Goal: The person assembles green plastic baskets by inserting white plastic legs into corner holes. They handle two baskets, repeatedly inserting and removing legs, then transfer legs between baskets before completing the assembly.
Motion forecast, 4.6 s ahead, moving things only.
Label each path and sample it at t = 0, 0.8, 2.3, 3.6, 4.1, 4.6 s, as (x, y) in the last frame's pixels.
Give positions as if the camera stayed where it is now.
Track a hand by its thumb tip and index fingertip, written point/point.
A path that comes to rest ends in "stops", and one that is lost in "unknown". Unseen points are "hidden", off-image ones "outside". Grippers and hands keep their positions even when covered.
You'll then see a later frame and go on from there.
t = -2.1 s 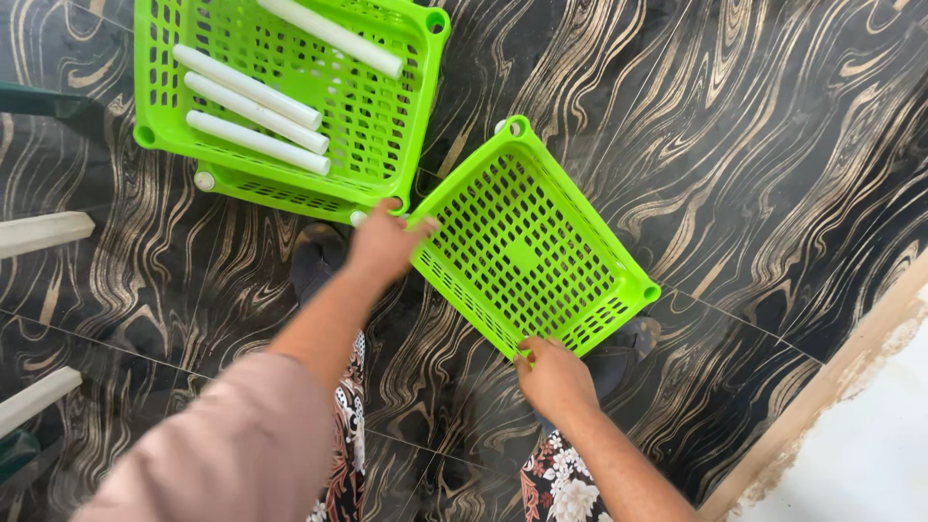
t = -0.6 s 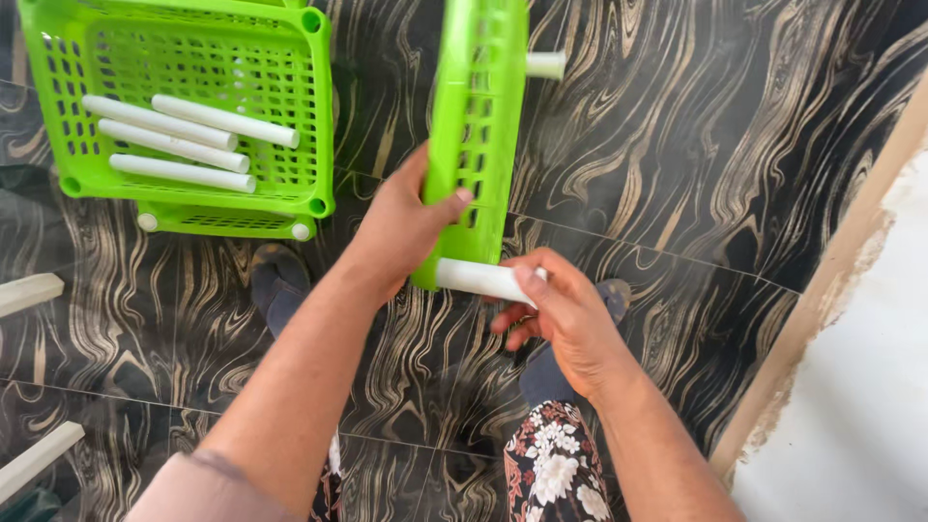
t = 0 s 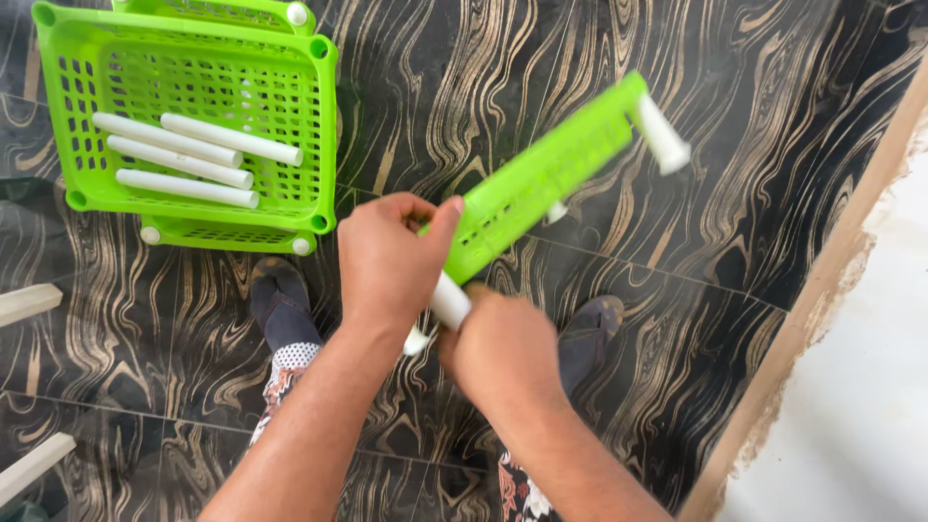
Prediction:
green plastic basket (empty): (529, 188) (467, 218) (457, 173) (426, 206) (455, 204) (460, 263)
short white plastic leg: (450, 302) (601, 107) (715, 287) (138, 92) stops
short white plastic leg: (661, 135) (545, 93) (643, 268) (86, 120) stops
short white plastic leg: (555, 212) (531, 143) (520, 7) (453, 76) (442, 352) (571, 311)
short white plastic leg: (416, 341) (468, 325) (556, 209) hidden (554, 126) (534, 62)
left hand: (454, 207)/(431, 221) (423, 338)/(427, 320) (381, 162)/(402, 176) (409, 357)/(411, 301) (413, 221)/(399, 211) (362, 219)/(382, 210)
right hand: (444, 333)/(460, 323) (569, 131)/(591, 100) (669, 293)/(727, 294) (580, 55)/(570, 33) (420, 297)/(413, 325) (584, 282)/(592, 232)

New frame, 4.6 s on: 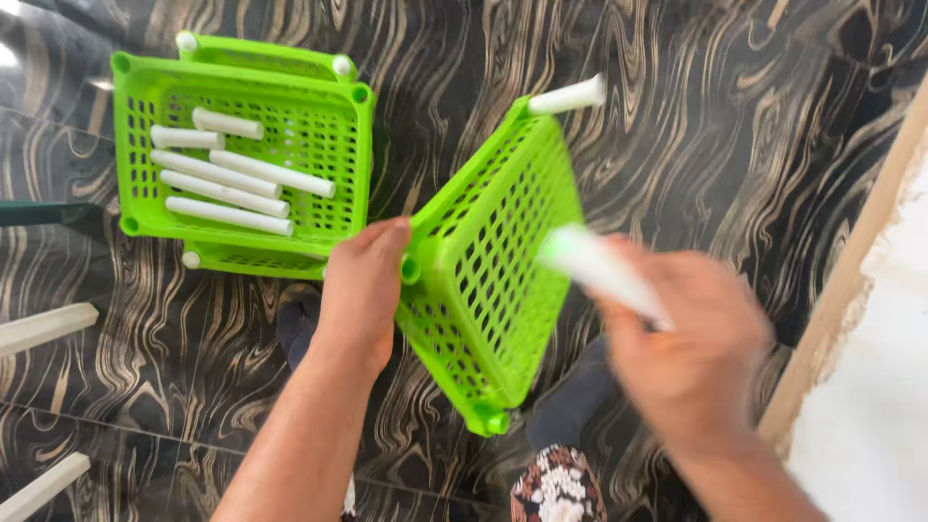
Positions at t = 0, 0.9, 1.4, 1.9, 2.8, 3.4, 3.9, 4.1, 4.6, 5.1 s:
green plastic basket (empty): (490, 268) (526, 243) (549, 145) (569, 180) (538, 153) (544, 249) (503, 287) (406, 235) (198, 183) (169, 176)
short white plastic leg: (606, 276) (644, 186) (633, 272) (567, 291) (778, 312) (378, 175) (190, 135) (190, 135) hidden hidden
short white plastic leg: (567, 97) (596, 166) (557, 262) (519, 300) (760, 267) (376, 176) (36, 422) stops
left hand: (408, 222)/(423, 218) (473, 288)/(486, 268) (507, 196)/(507, 196) (520, 225)/(503, 214) (570, 287)/(552, 252) (519, 334)/(506, 299) (440, 416)/(444, 384) (354, 407)/(349, 377) (199, 328)/(183, 295) (144, 395)/(108, 379)
right hand: (607, 280)/(616, 236) (629, 206)/(642, 193) (625, 300)/(636, 262) (537, 314)/(508, 294) (701, 292)/(767, 271) (346, 199)/(359, 183) (614, 266)/(676, 203) (562, 280)/(576, 257) (336, 241)/(342, 206) (158, 393)/(96, 356)

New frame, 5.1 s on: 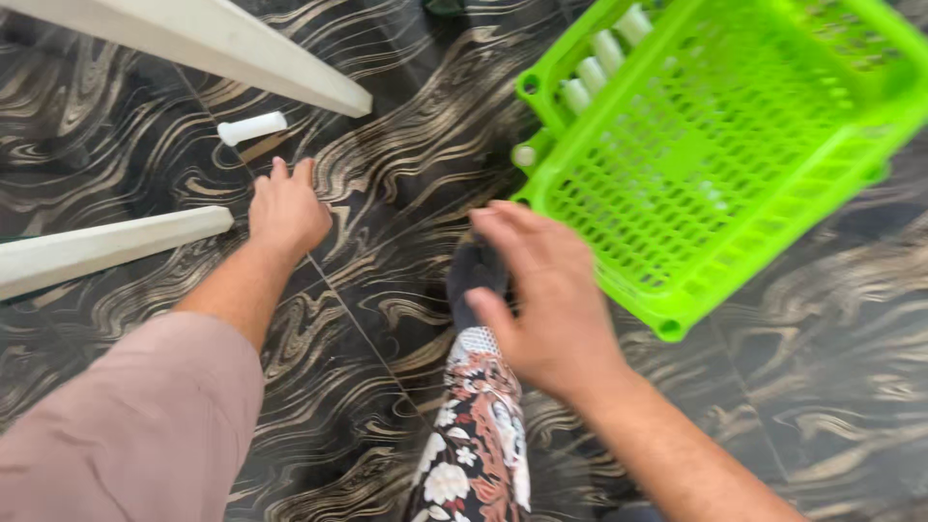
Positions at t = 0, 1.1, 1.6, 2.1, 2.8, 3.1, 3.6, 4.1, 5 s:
green plastic basket (empty): (710, 160) (710, 160) (710, 160) (710, 160) (710, 160) (710, 160) (684, 157) (718, 151) (697, 150)
short white plastic leg: (252, 129) (615, 222) (645, 172) (645, 172) (645, 172) (645, 172) (645, 172) (645, 172) (838, 140)
left hand: (319, 203)/(304, 155) (606, 267)/(585, 223) (707, 286)/(651, 235) unknown
right hand: (487, 303)/(500, 227) (602, 235)/(606, 208) (773, 333)/(810, 268) unknown

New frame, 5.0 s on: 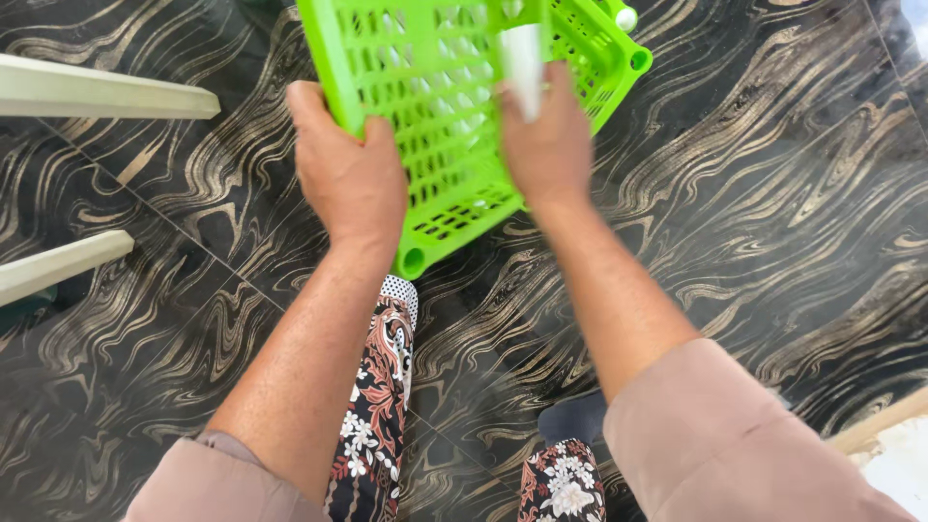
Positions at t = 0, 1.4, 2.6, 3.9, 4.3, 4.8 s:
green plastic basket (empty): (428, 101) (603, 37) outside (699, 180) (737, 176) (763, 232)
short white plastic leg: (522, 70) hidden (498, 114) stops
left hand: (371, 124)/(336, 107) outside outside (594, 226)/(571, 207) (612, 251)/(590, 232) (698, 388)/(677, 342)
right hand: (504, 86)/(542, 67) (608, 173)/(589, 185) (759, 131)/(739, 136) (694, 314)/(679, 316) (756, 283)/(781, 285) (685, 260)/(684, 251)

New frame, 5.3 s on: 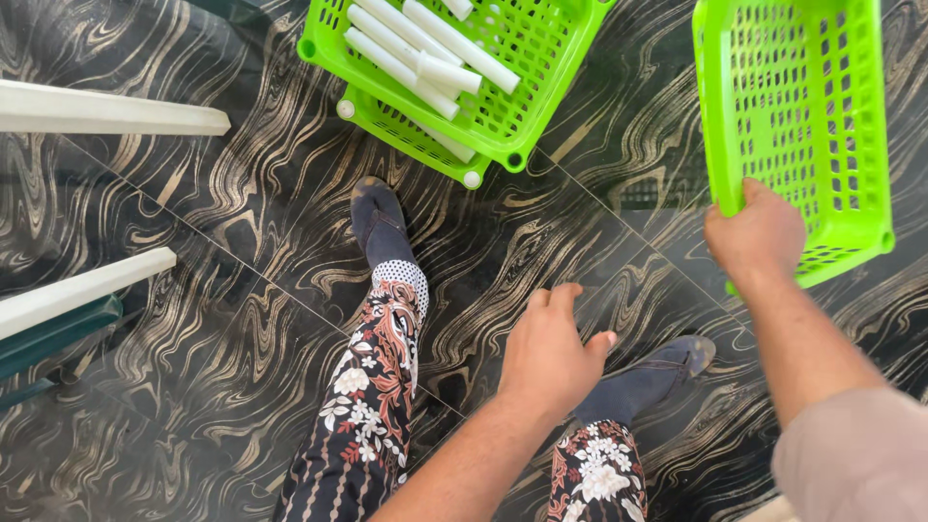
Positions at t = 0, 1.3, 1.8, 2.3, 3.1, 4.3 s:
green plastic basket (empty): (795, 130) (655, 135) stops
green plastic basket holding tubes: (457, 51) (453, 29) (673, 95) (733, 151) (618, 50) (618, 50)
green plastic basket with white corner caps: (410, 142) (410, 142) (410, 142) (410, 142) (469, 35) (542, 10)
left hand: (609, 338)/(573, 288) (451, 149)/(459, 147) (488, 145)/(492, 141) (506, 148)/(506, 142) (483, 130)/(460, 124) (410, 85)/(428, 104)
right hand: (714, 207)/(741, 189) (552, 142)/(555, 124) (641, 247)/(655, 229) (643, 266)/(638, 257) (527, 134)/(533, 124) (633, 105)/(639, 79)

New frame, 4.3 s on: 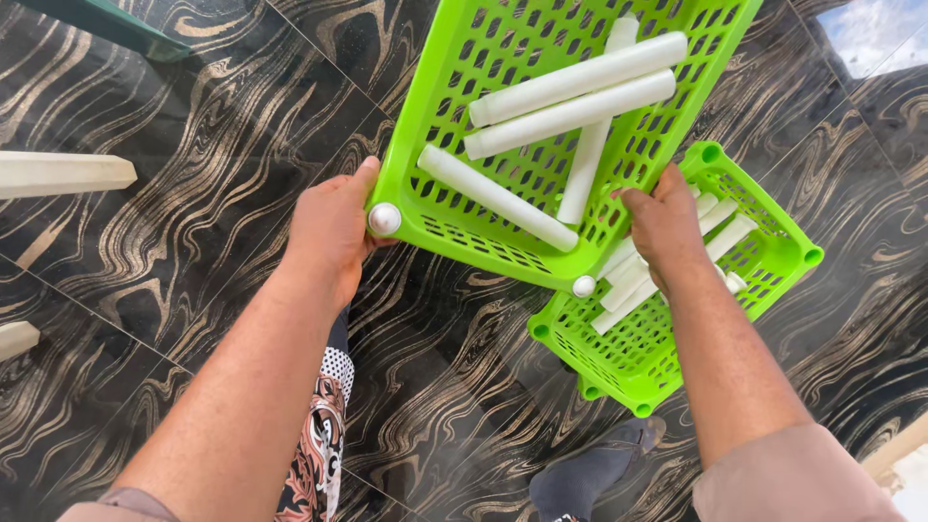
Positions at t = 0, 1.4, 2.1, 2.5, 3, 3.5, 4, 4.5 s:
green plastic basket (empty): (616, 370) (616, 370) (616, 370) (616, 370) (616, 370) (616, 370) (671, 285) (791, 323)
green plastic basket holding tubes: (682, 283) (682, 283) (776, 307) (766, 303) (607, 209) (465, 173) (446, 133) (446, 133)
green plastic basket with white corner caps: (558, 123) (438, 122) (373, 194) stops
left hand: (373, 160)/(394, 183) (417, 196)/(374, 173) (622, 311)/(610, 271) (593, 290)/(580, 257) (470, 260)/(433, 239) (435, 241)/(441, 244) (463, 281)/(447, 267) (590, 302)/(571, 282)
right hand: (621, 193)/(627, 165) (476, 193)/(489, 183) (685, 351)/(697, 360) (658, 362)/(664, 349) (621, 270)/(634, 247) (580, 162)/(612, 121) (578, 365)/(604, 349) (768, 382)/(757, 387)

